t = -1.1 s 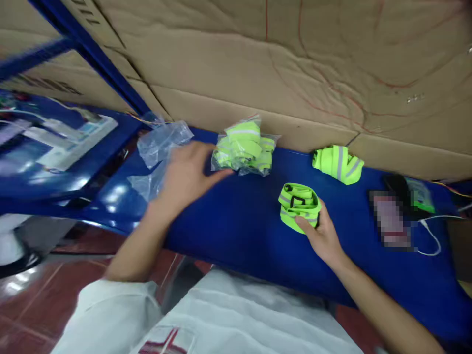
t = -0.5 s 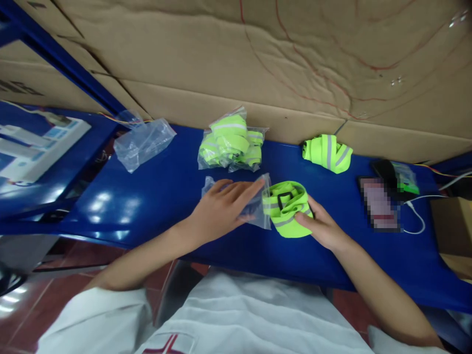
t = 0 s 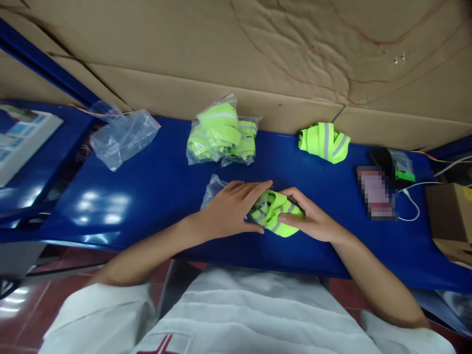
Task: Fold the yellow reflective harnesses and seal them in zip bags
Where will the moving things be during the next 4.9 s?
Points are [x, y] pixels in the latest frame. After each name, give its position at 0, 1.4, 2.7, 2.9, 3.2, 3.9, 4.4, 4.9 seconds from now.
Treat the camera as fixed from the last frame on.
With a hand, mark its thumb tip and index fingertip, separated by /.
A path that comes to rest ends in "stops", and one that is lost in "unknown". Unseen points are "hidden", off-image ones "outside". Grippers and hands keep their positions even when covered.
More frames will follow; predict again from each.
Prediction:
yellow reflective harness: [277, 213] [275, 218] [277, 211] [272, 205] [232, 212] [231, 235] [257, 223] [262, 222]
clear zip bag: [223, 196] [228, 199] [227, 202] [225, 202] [241, 214] [237, 229] [259, 218] [263, 217]
left hand: [261, 233]/[270, 186] [268, 230]/[275, 190] [271, 220]/[281, 187] [275, 216]/[276, 179] [276, 223]/[292, 194] [265, 212]/[265, 185] [256, 186]/[259, 188] [257, 190]/[258, 185]
right hand: [277, 218]/[276, 202] [276, 213]/[273, 201] [269, 207]/[281, 192] [276, 206]/[278, 197] [271, 220]/[273, 223] [284, 219]/[268, 197] [284, 202]/[283, 200] [293, 192]/[294, 189]

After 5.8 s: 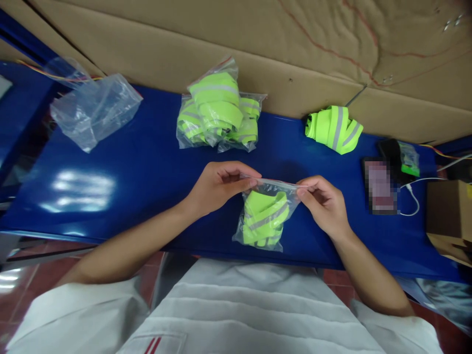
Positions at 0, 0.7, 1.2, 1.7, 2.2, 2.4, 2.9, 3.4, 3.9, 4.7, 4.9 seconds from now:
yellow reflective harness: [265, 218] [268, 227] [270, 231] [273, 237] [275, 237] [275, 238] [275, 244] [270, 224] [269, 218] [284, 156] [271, 136]
clear zip bag: [265, 213] [269, 222] [270, 226] [271, 233] [273, 235] [273, 235] [273, 241] [270, 220] [272, 211] [283, 161] [271, 140]
clear zip bag: [96, 110] [96, 110] [96, 110] [96, 110] [96, 110] [96, 110] [96, 110] [96, 110] [96, 110] [96, 110] [85, 106]
left hand: [261, 184]/[259, 179] [267, 196]/[267, 193] [269, 200]/[272, 197] [274, 205]/[277, 197] [275, 202]/[272, 203] [274, 202]/[272, 202] [275, 209]/[275, 207] [263, 183]/[265, 183] [260, 174]/[264, 176] [199, 137]/[202, 127] [160, 128]/[140, 100]
right hand: [296, 191]/[298, 191] [289, 201]/[291, 202] [287, 206]/[288, 204] [284, 209]/[285, 208] [283, 206]/[284, 209] [283, 206]/[283, 208] [278, 210]/[276, 210] [296, 193]/[293, 194] [290, 204]/[283, 182] [302, 168]/[293, 166] [292, 153]/[280, 148]

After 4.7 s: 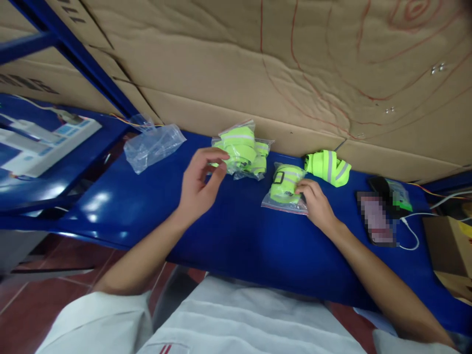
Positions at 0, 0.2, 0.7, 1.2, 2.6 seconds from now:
yellow reflective harness: [286, 184] [276, 169] stops
clear zip bag: [285, 188] [276, 172] [279, 168] stops
yellow reflective harness: [328, 167] [328, 167] [328, 167] [328, 167] [291, 226]
clear zip bag: [153, 148] [150, 144] [162, 134] [268, 213] [201, 191]
left hand: [229, 168]/[230, 162] [199, 160]/[190, 143] [177, 155]/[172, 139] [261, 226]/[269, 224] [289, 230]/[281, 204]
right hand: [302, 196]/[294, 193] [293, 183]/[283, 178] [303, 213]/[295, 200] [297, 213]/[290, 209] [301, 201]/[291, 200]

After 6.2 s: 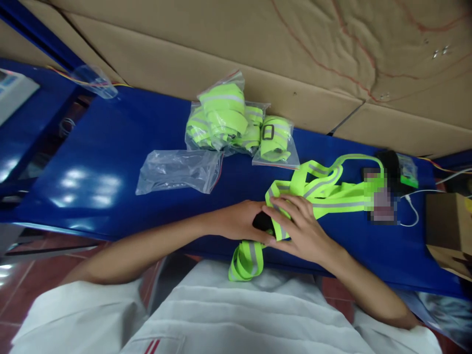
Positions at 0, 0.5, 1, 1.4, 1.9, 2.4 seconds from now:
yellow reflective harness: [306, 202] [313, 215] [309, 218] [311, 216] [307, 215] [303, 209]
left hand: [279, 242]/[284, 217] [274, 221]/[274, 204] [267, 216]/[265, 210] [268, 218]/[268, 210] [275, 211]/[276, 192] [261, 181]/[267, 176]
right hand: [268, 242]/[267, 208] [275, 228]/[276, 203] [273, 230]/[268, 211] [269, 227]/[272, 202] [285, 222]/[294, 195] [290, 218]/[296, 190]

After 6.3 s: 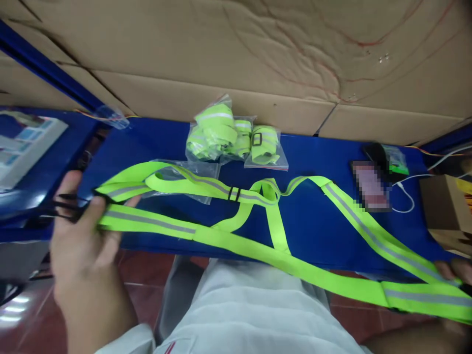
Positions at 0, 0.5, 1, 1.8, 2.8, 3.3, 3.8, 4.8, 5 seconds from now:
yellow reflective harness: [262, 218] [249, 217] [233, 215] [210, 203] [232, 226] [247, 207] [240, 223] [255, 211] [256, 211]

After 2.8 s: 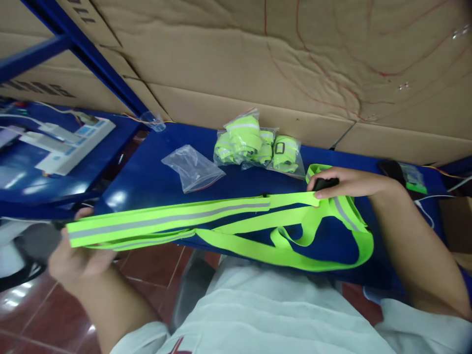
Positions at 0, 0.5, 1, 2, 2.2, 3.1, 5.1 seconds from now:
yellow reflective harness: [254, 224] [261, 210] [264, 221] [276, 212] [276, 213] [291, 219] [310, 175]
left hand: [74, 225]/[87, 215] [87, 205]/[94, 209] [118, 210]/[93, 214] [273, 226]/[287, 213] [276, 228]/[290, 214] [287, 226]/[296, 206] [334, 117]/[365, 81]

